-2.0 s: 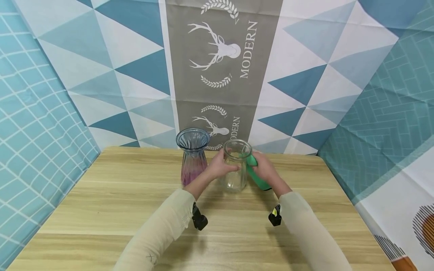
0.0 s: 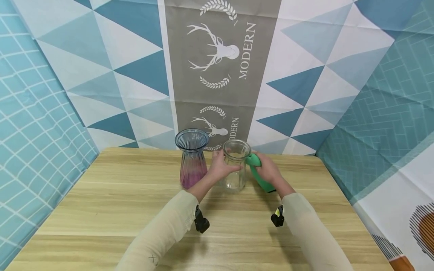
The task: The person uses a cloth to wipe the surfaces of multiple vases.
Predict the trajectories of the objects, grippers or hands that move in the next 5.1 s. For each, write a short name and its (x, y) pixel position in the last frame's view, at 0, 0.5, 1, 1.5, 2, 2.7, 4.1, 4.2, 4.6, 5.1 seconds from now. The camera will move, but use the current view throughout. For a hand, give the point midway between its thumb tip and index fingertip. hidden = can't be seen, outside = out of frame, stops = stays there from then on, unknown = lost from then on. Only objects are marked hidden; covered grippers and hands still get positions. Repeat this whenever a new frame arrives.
green cloth with black trim: (260, 175) (260, 168) (258, 166) (256, 170) (257, 178) (261, 181) (257, 173) (258, 175) (261, 183) (262, 181)
right hand: (250, 159) (250, 152) (248, 150) (246, 158) (246, 166) (248, 173) (246, 160) (246, 161) (247, 171) (249, 168)

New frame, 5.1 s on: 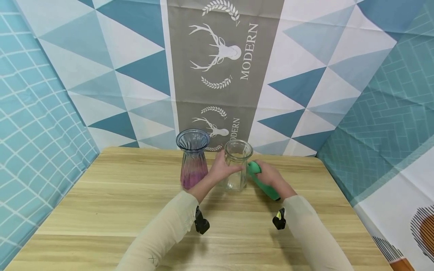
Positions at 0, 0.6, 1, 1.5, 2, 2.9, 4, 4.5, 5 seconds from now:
green cloth with black trim: (262, 182) (258, 169) (257, 170) (258, 177) (263, 185) (262, 168) (259, 178) (262, 182) (262, 175)
right hand: (250, 169) (249, 152) (247, 156) (247, 164) (248, 175) (252, 153) (249, 166) (248, 172) (253, 158)

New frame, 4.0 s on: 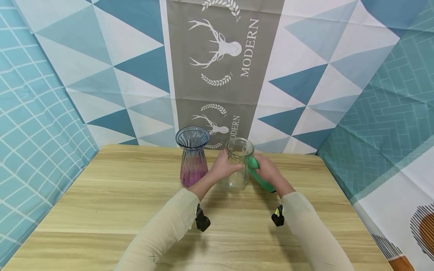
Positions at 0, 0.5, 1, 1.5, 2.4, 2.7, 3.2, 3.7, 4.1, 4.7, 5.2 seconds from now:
green cloth with black trim: (259, 176) (262, 180) (262, 173) (259, 166) (256, 168) (258, 174) (262, 182) (263, 177) (261, 166) (257, 167) (258, 173)
right hand: (249, 165) (248, 170) (253, 157) (250, 150) (247, 156) (247, 159) (247, 171) (252, 164) (252, 152) (247, 153) (247, 159)

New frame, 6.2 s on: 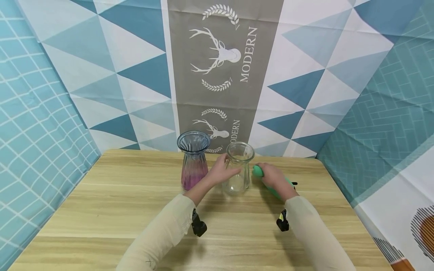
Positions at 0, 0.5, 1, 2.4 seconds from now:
green cloth with black trim: (271, 182) (276, 183) (278, 182) (276, 190)
left hand: (232, 162) (226, 166) (220, 177) (154, 173)
right hand: (256, 171) (261, 171) (262, 170) (251, 180)

